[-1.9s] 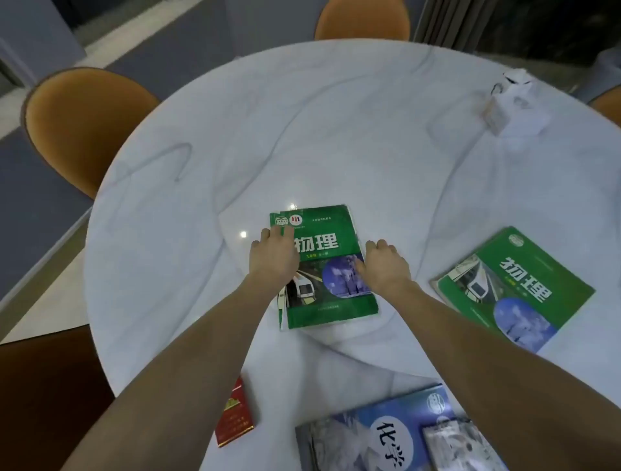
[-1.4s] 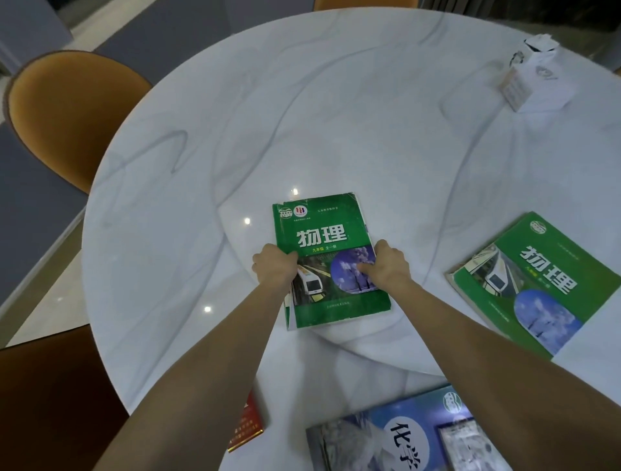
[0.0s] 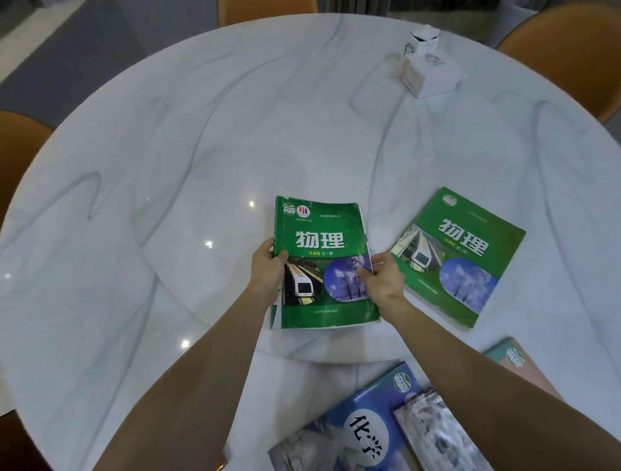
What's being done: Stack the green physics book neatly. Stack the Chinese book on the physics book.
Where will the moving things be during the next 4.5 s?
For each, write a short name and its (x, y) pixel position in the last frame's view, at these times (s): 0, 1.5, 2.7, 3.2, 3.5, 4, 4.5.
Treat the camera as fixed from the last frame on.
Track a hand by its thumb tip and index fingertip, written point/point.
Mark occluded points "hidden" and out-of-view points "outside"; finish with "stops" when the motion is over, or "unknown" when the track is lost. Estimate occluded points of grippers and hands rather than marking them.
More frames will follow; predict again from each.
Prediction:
Chinese textbook with ink painting cover: (456, 427) (456, 427) (482, 410) (411, 310) (355, 264) (327, 254) (321, 263)
left hand: (282, 255)/(284, 241) (443, 343)/(435, 324) (474, 394)/(487, 381) (365, 300)/(365, 287) (307, 264)/(301, 250) (282, 250)/(282, 245) (279, 262)/(272, 264)
right hand: (362, 270)/(372, 262) (521, 401)/(520, 395) outside (475, 340)/(479, 346) (411, 269)/(413, 271) (368, 249)/(369, 249) (364, 259)/(371, 267)

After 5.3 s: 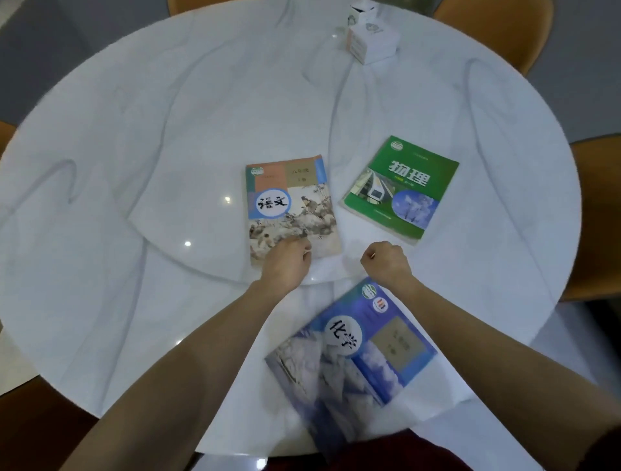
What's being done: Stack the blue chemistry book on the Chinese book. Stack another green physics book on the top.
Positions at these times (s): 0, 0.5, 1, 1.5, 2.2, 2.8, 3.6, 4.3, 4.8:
blue chemistry book: (349, 361) (353, 362) (353, 362) (361, 335) (320, 216) (292, 205) (293, 213) (285, 207) (285, 207)
left hand: (304, 251)/(305, 249) (329, 311)/(322, 309) (337, 320)/(343, 313) (339, 292)/(348, 280) (279, 199)/(282, 189) (251, 200)/(252, 195) (256, 208)/(249, 210) (329, 163)/(327, 165) (375, 170)/(364, 166)
right hand: (369, 257)/(366, 262) (423, 365)/(420, 386) (393, 394)/(391, 407) (403, 362)/(409, 372) (363, 208)/(364, 212) (326, 188)/(324, 196) (328, 197)/(335, 204) (405, 175)/(406, 177) (431, 191)/(441, 189)

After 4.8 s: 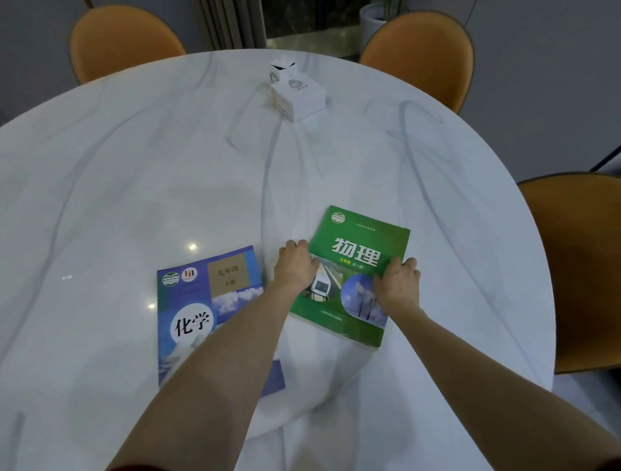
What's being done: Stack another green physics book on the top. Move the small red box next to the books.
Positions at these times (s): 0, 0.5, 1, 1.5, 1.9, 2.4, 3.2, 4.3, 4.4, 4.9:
green physics book: (349, 274) (352, 273) (328, 269) (229, 300) (207, 330) (218, 326) stops
left hand: (316, 256)/(304, 249) (317, 255)/(314, 249) (282, 262)/(280, 251) (167, 311)/(167, 300) (147, 344)/(154, 335) (163, 344)/(161, 346) (120, 382)/(127, 370) outside outside outside
right hand: (383, 274)/(394, 267) (391, 281)/(401, 272) (372, 276)/(375, 269) (278, 286)/(284, 276) (253, 305)/(259, 299) (259, 305)/(267, 306) (228, 316)/(238, 308) outside outside outside

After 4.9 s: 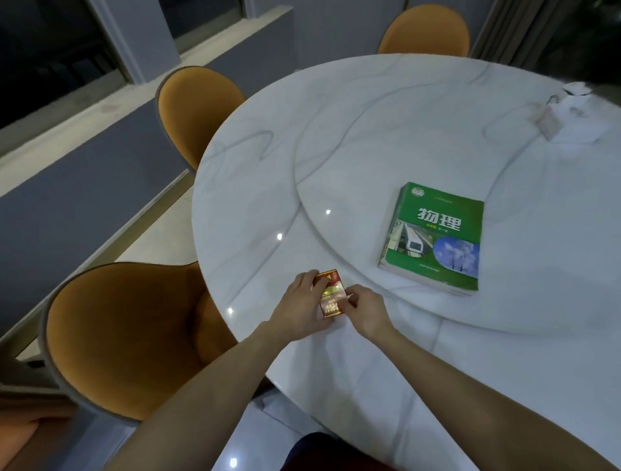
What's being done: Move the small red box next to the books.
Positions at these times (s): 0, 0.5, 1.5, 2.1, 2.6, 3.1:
small red box: (331, 292) (444, 249) outside outside outside outside
left hand: (338, 314)/(331, 272) (445, 275)/(444, 227) outside outside outside outside
right hand: (344, 298)/(346, 292) (457, 257)/(458, 251) outside outside outside outside

